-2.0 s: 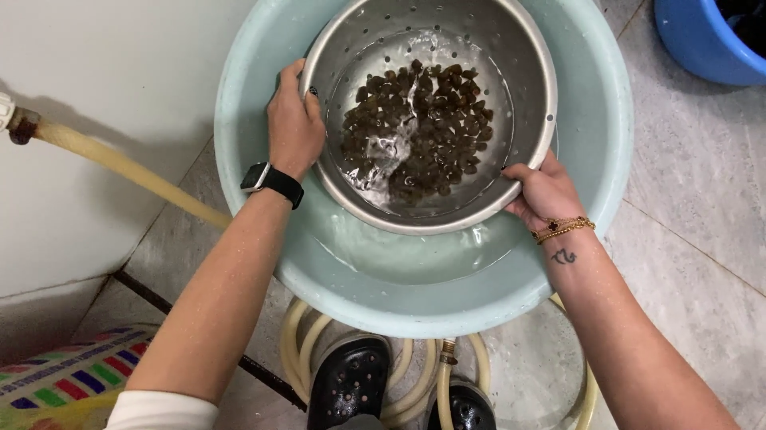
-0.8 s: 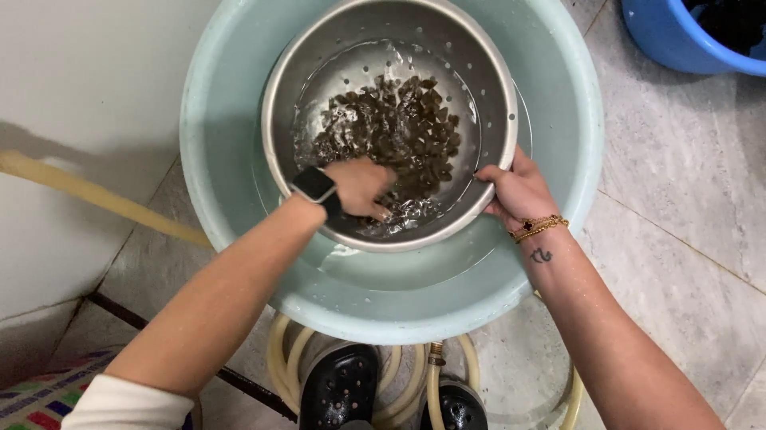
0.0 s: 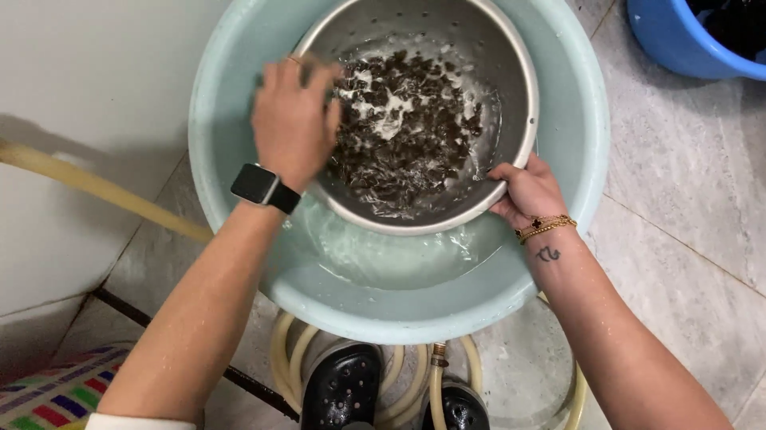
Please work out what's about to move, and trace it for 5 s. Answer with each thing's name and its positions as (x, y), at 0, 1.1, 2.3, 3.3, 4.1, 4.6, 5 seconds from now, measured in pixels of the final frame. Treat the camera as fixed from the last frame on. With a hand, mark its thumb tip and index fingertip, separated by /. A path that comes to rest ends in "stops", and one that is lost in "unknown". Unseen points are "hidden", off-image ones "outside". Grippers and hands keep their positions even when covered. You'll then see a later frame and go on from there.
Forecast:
batch of dark brown snails: (403, 129) (405, 129) (411, 130) (413, 130) (415, 140) stops
left hand: (332, 109)/(335, 79) (306, 99)/(288, 58) (356, 115)/(367, 102) (356, 116)/(360, 101) (400, 113)/(395, 106) (397, 115)/(391, 108) (419, 88)/(432, 66)

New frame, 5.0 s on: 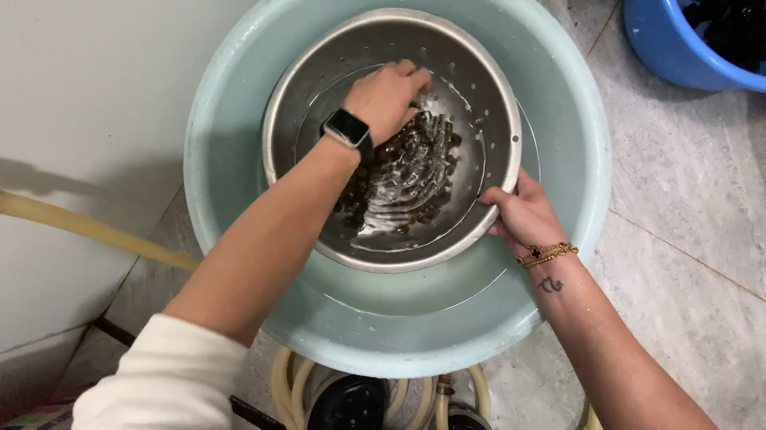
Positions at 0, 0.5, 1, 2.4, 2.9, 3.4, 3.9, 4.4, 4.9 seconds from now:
perforated steel colander: (393, 140) (394, 136) (396, 139) (389, 139) (387, 144) (375, 173) (398, 142) (393, 139) (392, 139)
batch of dark brown snails: (401, 168) (397, 163) (394, 161) (400, 155) (396, 167) (384, 183) (389, 146) (378, 151) (376, 158)
left hand: (406, 112)/(418, 92) (378, 105)/(385, 94) (350, 149)/(341, 137) (391, 198)/(382, 178) (359, 182)/(359, 163) (420, 230)/(440, 200) (316, 131)/(322, 98) (274, 126)/(269, 114) (269, 124)/(264, 114)
right hand: (487, 200)/(485, 169) (487, 197)/(487, 167) (490, 198)/(488, 170) (482, 197)/(490, 174) (477, 202)/(485, 178) (471, 212)/(479, 196) (483, 207)/(485, 195) (483, 202)/(481, 191) (485, 198)/(486, 188)

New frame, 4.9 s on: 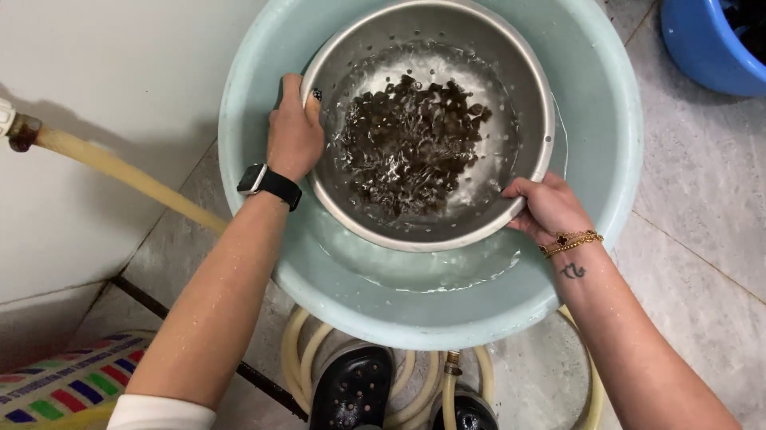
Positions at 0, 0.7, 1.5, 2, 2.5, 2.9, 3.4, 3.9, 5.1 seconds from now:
batch of dark brown snails: (409, 142) (414, 140) (415, 140) (421, 146) (425, 143) (420, 145) stops
left hand: (309, 101)/(306, 90) (327, 104)/(301, 77) (325, 110)/(302, 66) (383, 146)/(394, 129) (396, 134)/(400, 117) (395, 122)/(412, 109) (370, 119)/(376, 110) (364, 126)/(382, 123) (378, 137)/(374, 125)

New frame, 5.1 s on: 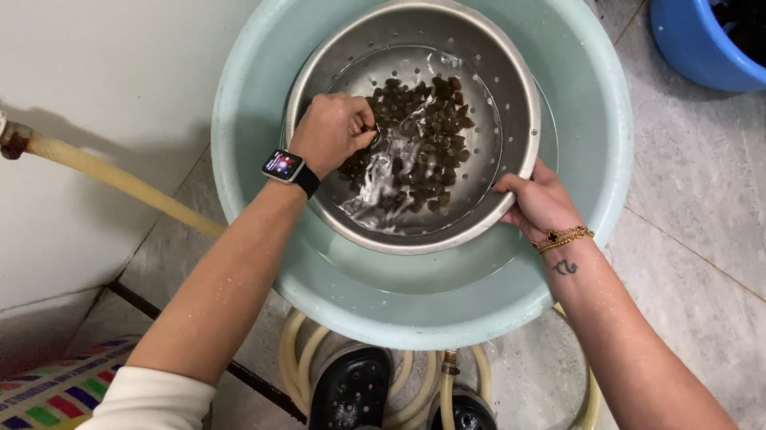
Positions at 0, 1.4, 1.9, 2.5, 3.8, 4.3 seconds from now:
perforated steel colander: (413, 125) (462, 80) outside (687, 392) (716, 380) (716, 380)
batch of dark brown snails: (409, 145) (399, 183) (397, 167) stops
left hand: (370, 139)/(366, 127) (322, 99)/(318, 88) (540, 259)/(553, 263) outside outside outside
right hand: (499, 187)/(511, 166) (603, 134)/(658, 98) outside outside outside outside

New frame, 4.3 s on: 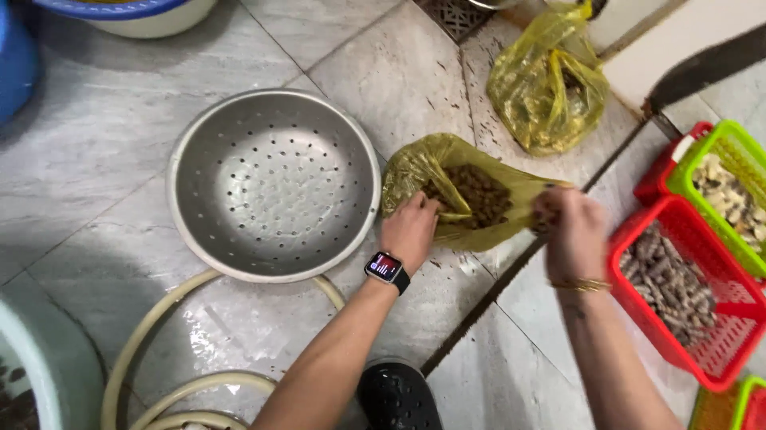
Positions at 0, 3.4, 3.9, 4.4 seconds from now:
yellow plastic bag of snails: (464, 193) (482, 146) (510, 151) (496, 172)
left hand: (436, 217)/(437, 202) (328, 189)/(362, 162) (352, 142)/(339, 136) (534, 139)/(541, 151)

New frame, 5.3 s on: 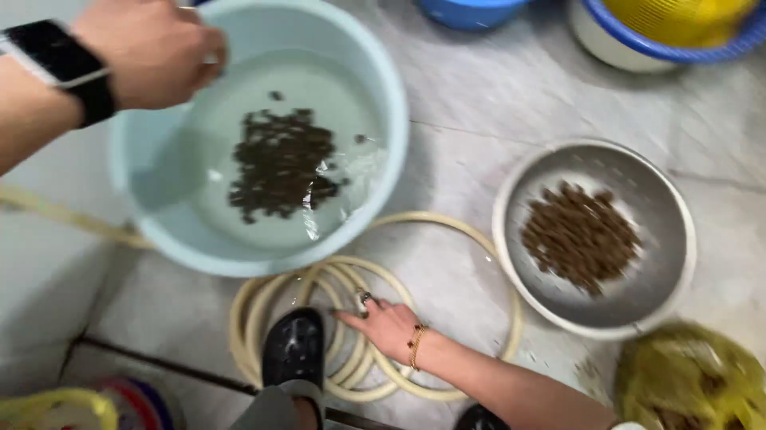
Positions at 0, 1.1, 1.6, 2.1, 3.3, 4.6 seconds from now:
batch of muddy brown snails: (579, 236) (579, 236) (579, 236) (579, 236) (588, 201) (631, 209)
pale yellow water hose: (373, 322) (611, 269) (608, 317) (583, 353) (603, 355) (679, 392)
right hand: (368, 323)/(347, 308) (596, 214)/(587, 203) (599, 287)/(604, 259) (584, 307)/(582, 301) (613, 313)/(633, 291) (685, 352)/(742, 333)

